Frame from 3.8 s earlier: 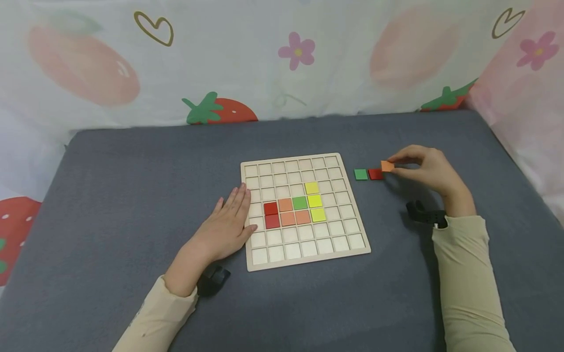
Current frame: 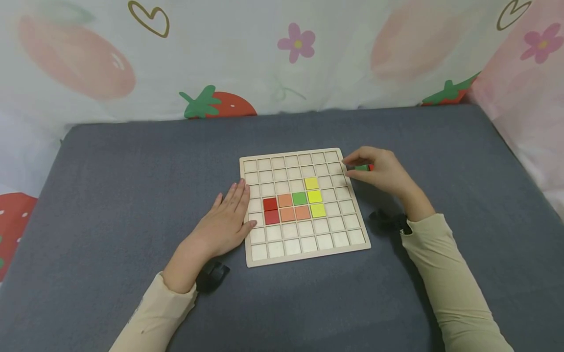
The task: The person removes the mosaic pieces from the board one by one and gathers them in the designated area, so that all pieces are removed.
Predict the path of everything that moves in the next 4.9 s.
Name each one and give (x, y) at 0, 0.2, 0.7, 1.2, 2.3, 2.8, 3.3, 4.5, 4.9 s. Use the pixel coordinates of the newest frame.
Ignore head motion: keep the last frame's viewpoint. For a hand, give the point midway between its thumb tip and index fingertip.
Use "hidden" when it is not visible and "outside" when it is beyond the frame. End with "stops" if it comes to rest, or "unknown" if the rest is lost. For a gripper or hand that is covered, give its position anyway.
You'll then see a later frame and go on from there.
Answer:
right hand: (338, 170) (332, 172) (321, 175) (309, 180) stops

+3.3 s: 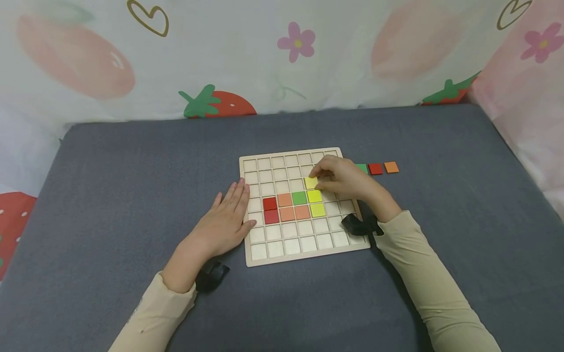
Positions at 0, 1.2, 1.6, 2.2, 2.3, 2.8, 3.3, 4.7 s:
yellow square tile: (311, 182) (312, 181) (313, 181) (315, 179) (317, 179) (326, 178) (336, 176) (366, 167)
right hand: (308, 183) (308, 183) (309, 183) (312, 181) (313, 181) (322, 179) (331, 178) (359, 169)

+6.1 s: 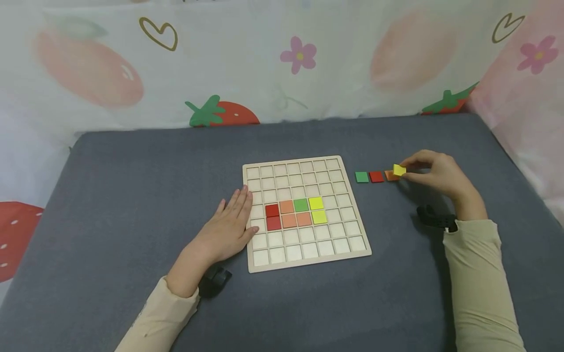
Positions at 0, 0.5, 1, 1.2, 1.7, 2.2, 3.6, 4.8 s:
right hand: (390, 172) (399, 173) (399, 175) (398, 176) (395, 174) (397, 173) (335, 178) (283, 198)

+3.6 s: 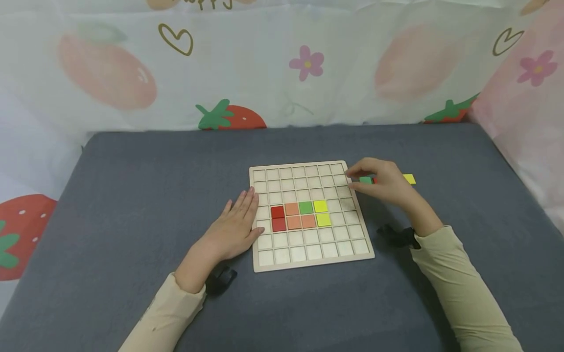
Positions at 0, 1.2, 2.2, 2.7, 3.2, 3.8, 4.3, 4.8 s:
right hand: (340, 182) (289, 199) (277, 208) (276, 209) (277, 209) (277, 209) (278, 208) (284, 208)

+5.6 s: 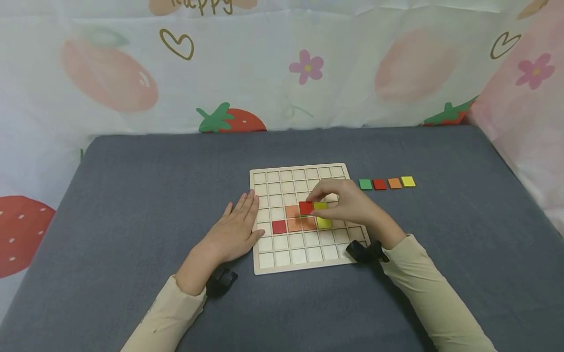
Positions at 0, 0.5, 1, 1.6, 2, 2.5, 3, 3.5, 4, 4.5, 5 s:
red square tile: (306, 207) (320, 207) (335, 206) (355, 206) (368, 204) stops
right hand: (305, 207) (318, 206) (333, 205) (352, 206) (363, 203) (368, 201) (365, 200) (364, 198) (358, 194) (341, 195) (318, 198)

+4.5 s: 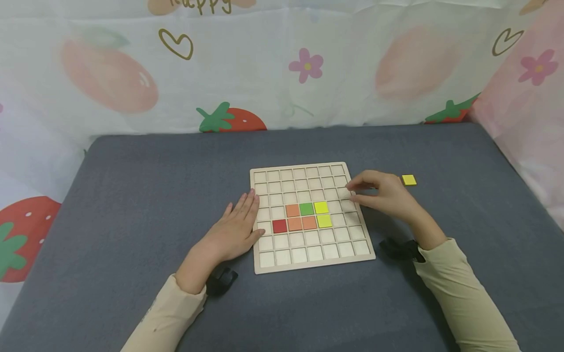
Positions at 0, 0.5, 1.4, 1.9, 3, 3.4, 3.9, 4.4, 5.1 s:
orange square tile: (293, 210) (293, 210) (293, 210) (293, 210) (292, 210) (293, 208) (302, 204) (321, 202) (348, 202)
right hand: (341, 194) (319, 198) (292, 207) (289, 210) (290, 208) (290, 207) (299, 204) (317, 203) (342, 202)

